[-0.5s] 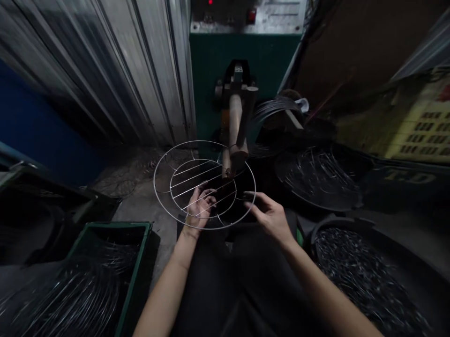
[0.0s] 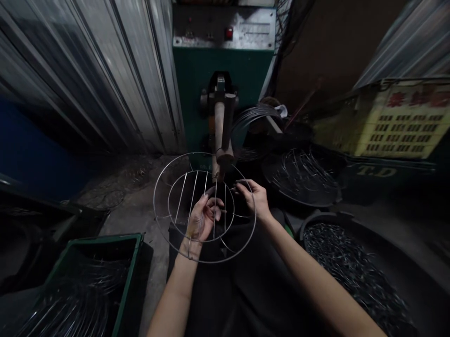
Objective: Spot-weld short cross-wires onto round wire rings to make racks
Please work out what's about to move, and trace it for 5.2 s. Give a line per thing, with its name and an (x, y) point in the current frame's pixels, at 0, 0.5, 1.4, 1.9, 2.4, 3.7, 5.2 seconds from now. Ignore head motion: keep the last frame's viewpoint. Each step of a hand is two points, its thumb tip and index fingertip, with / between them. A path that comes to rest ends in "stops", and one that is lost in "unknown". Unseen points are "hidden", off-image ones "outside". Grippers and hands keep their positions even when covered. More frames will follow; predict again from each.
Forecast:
round wire rack: (204, 206) (198, 202) (196, 202) (195, 201) (197, 203) (195, 200) (211, 229)
left hand: (207, 195)/(217, 188) (202, 190)/(209, 182) (199, 187)/(203, 177) (198, 184)/(201, 177) (206, 187)/(205, 191) (196, 183)/(192, 185) (205, 207)/(200, 219)
right hand: (237, 183)/(236, 183) (228, 173)/(228, 175) (231, 180)/(232, 180) (227, 173)/(228, 175) (246, 201)/(242, 195) (232, 178)/(229, 178) (284, 244)/(266, 234)

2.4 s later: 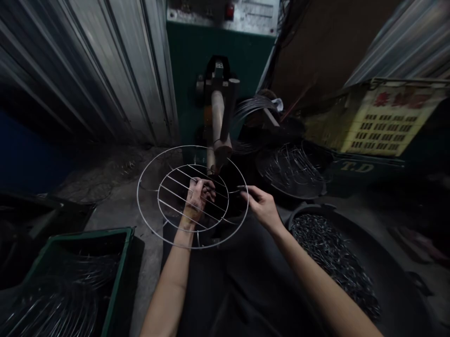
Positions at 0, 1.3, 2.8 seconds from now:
round wire rack: (193, 197) (191, 193) (207, 223)
left hand: (203, 180)/(201, 184) (192, 176)/(188, 178) (202, 200)/(197, 212)
right hand: (242, 195)/(239, 188) (229, 171)/(226, 171) (285, 236)/(266, 226)

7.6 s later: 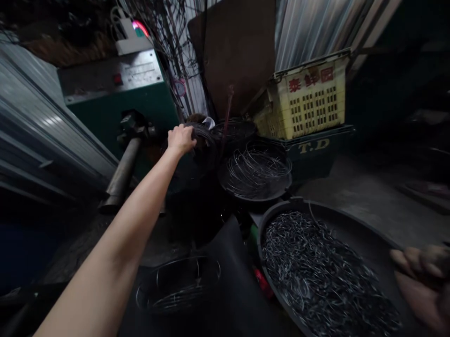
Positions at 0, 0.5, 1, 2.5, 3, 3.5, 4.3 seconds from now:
round wire rack: (179, 286) (179, 286) (180, 303) (191, 285) (187, 285) (166, 242) (169, 233)
large wire ring: hidden (178, 312) outside (165, 278) (158, 279) (141, 239) (145, 229)
left hand: (198, 141)/(195, 135) (104, 257)/(137, 244) outside (150, 286)/(163, 275) (145, 282)/(156, 282) (129, 239)/(137, 241) (132, 229)/(142, 228)

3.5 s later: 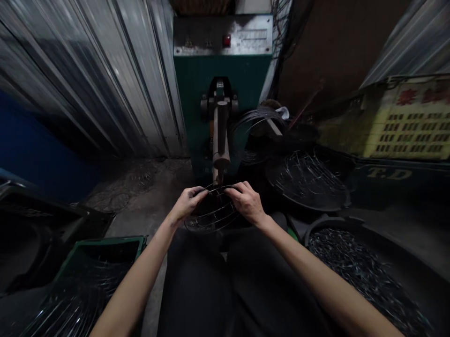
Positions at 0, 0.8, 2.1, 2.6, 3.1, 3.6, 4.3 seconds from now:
round wire rack: (212, 209) (215, 202) (220, 199) (214, 209) (219, 213) (216, 212) (216, 196)
large wire ring: (215, 197) (217, 190) (225, 186) (216, 198) (221, 203) (218, 203) (219, 189)
left hand: (210, 192)/(209, 197) (211, 185)/(213, 188) (213, 182)/(211, 186) (198, 192)/(200, 193) (214, 207)/(215, 200) (214, 204)/(214, 199) (214, 191)/(214, 185)
right hand: (231, 193)/(224, 191) (232, 185)/(226, 184) (246, 178)/(244, 175) (234, 199)/(231, 198) (228, 204)/(229, 201) (223, 206)/(223, 203) (226, 188)/(226, 188)

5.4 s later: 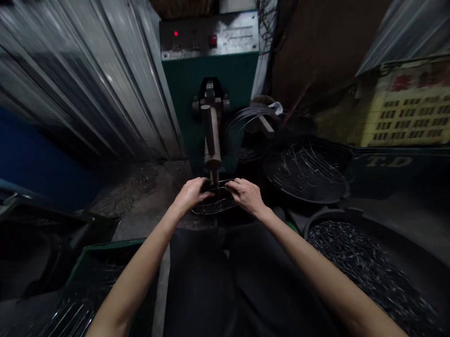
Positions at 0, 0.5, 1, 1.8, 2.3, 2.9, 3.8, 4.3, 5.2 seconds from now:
right hand: (227, 188)/(225, 188) (221, 187)/(224, 188) (225, 185)/(225, 183) (224, 193)/(226, 193) (220, 185)/(221, 184) (238, 184)/(237, 188) (220, 184)/(219, 184) (246, 188)/(244, 190) (225, 192)/(224, 193)

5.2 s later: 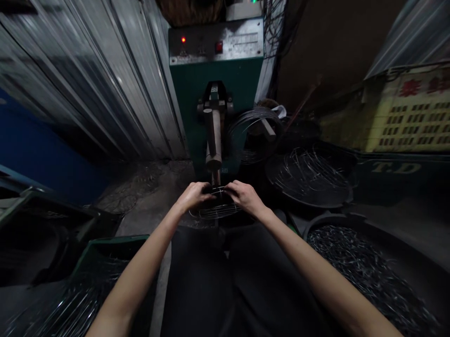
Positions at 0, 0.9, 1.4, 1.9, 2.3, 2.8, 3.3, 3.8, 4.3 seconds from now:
round wire rack: (215, 203) (219, 198) (218, 197) (214, 203) (211, 200) (212, 200) (213, 198) (224, 195) (221, 210)
large wire ring: (217, 195) (221, 189) (218, 191) (215, 197) (214, 192) (214, 191) (215, 190) (227, 187) (221, 201)
left hand: (215, 197)/(213, 192) (214, 189)/(212, 186) (204, 192)/(202, 181) (215, 202)/(212, 198) (214, 195)/(211, 192) (213, 194)/(211, 191) (214, 191)/(210, 189) (212, 194)/(209, 191) (207, 203)/(205, 194)
right hand: (226, 192)/(225, 193) (242, 183)/(241, 182) (234, 190)/(233, 191) (221, 199)/(224, 196) (222, 190)/(222, 191) (223, 188)/(224, 188) (222, 185)/(223, 184) (254, 182)/(246, 179) (238, 199)/(236, 200)

